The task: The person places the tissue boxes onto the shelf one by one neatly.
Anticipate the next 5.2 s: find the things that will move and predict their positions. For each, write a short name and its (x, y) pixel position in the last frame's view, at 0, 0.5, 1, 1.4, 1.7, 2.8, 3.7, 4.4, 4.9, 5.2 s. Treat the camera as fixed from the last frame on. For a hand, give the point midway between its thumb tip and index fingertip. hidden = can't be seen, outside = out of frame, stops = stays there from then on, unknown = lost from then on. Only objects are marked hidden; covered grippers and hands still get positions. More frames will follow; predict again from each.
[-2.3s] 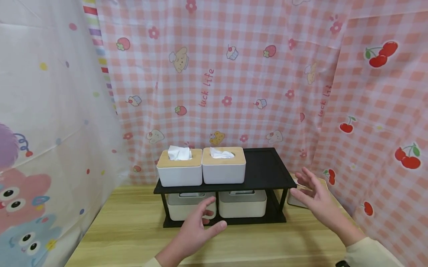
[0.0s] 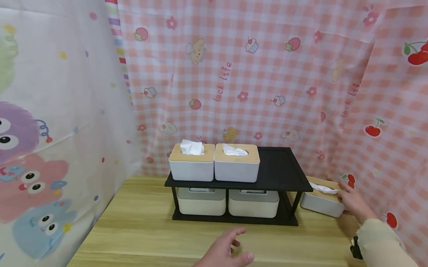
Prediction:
white tissue box with wooden lid: (323, 197) (324, 198) (331, 211) (335, 228) (326, 236) (257, 242) (238, 240) stops
left hand: (248, 235) (247, 236) (248, 237) (247, 239) (250, 241) (237, 241) (220, 237) (218, 230) stops
right hand: (333, 183) (331, 186) (339, 196) (339, 208) (332, 218) (272, 225) (256, 224) (258, 227) stops

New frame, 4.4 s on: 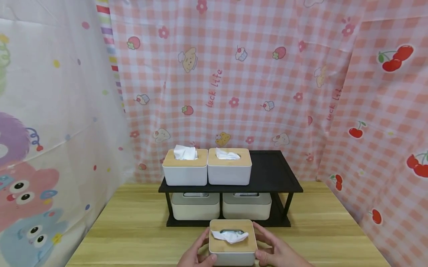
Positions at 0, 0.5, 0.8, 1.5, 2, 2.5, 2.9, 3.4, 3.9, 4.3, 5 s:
white tissue box with wooden lid: (233, 242) (233, 242) (232, 242) (232, 241) (232, 242) (233, 241) (233, 240) (233, 239) (237, 237) (242, 233) (251, 226)
left hand: (213, 234) (212, 233) (212, 233) (213, 233) (212, 233) (212, 231) (212, 230) (212, 230) (215, 228) (220, 225) (227, 219)
right hand: (252, 229) (252, 230) (252, 229) (252, 229) (251, 229) (252, 226) (252, 225) (252, 224) (257, 222) (261, 219) (271, 214)

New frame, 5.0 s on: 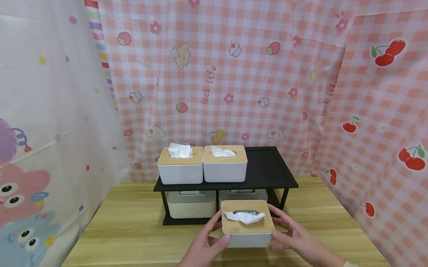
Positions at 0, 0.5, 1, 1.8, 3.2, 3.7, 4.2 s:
white tissue box with wooden lid: (247, 223) (253, 220) (267, 210) (279, 191) (275, 173) (274, 170) (273, 169)
left hand: (224, 216) (229, 216) (242, 208) (255, 191) (255, 182) (256, 183) (258, 185)
right hand: (267, 210) (273, 208) (288, 201) (299, 183) (292, 176) stops

